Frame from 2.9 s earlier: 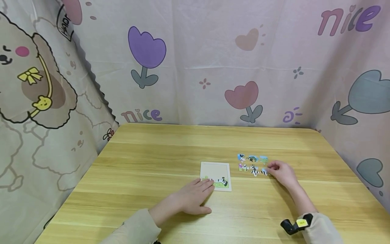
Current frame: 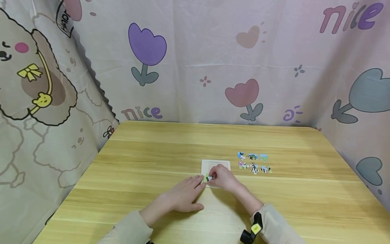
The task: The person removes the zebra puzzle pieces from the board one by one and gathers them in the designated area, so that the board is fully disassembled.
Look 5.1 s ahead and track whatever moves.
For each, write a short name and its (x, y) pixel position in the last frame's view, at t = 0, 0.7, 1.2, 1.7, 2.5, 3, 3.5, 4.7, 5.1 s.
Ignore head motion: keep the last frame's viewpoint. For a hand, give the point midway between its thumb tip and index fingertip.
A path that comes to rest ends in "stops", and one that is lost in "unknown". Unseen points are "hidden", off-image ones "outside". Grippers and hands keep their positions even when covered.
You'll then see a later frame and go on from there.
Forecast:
green corner puzzle piece with front hoof: (208, 179) (208, 179) (208, 178) (208, 178) (245, 171) (246, 179) (244, 178) hidden (244, 176)
right hand: (205, 183) (206, 183) (206, 183) (206, 179) (244, 173) (245, 179) (243, 178) (223, 172) (215, 180)

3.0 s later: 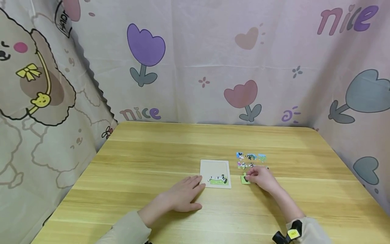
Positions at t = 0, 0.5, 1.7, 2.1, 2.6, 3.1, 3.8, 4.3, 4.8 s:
green edge puzzle piece with zebra legs: (215, 180) (215, 180) (215, 180) (215, 180) (213, 181) (214, 180) (214, 181) (226, 177) (253, 178)
right hand: (244, 179) (241, 178) (222, 172) (213, 180) (214, 183) (215, 183) (215, 182) (228, 178) (253, 178)

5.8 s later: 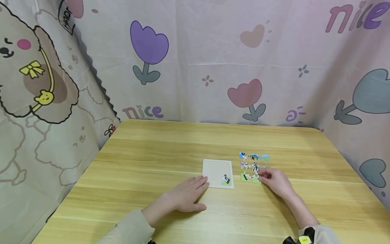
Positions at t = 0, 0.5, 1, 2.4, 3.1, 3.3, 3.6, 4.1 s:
green corner puzzle piece with striped hind leg: (226, 180) (226, 180) (226, 180) (232, 178) (272, 178) (272, 181) (272, 181) hidden
right hand: (256, 178) (252, 174) (228, 176) (231, 176) (269, 176) (269, 178) (269, 180) unknown

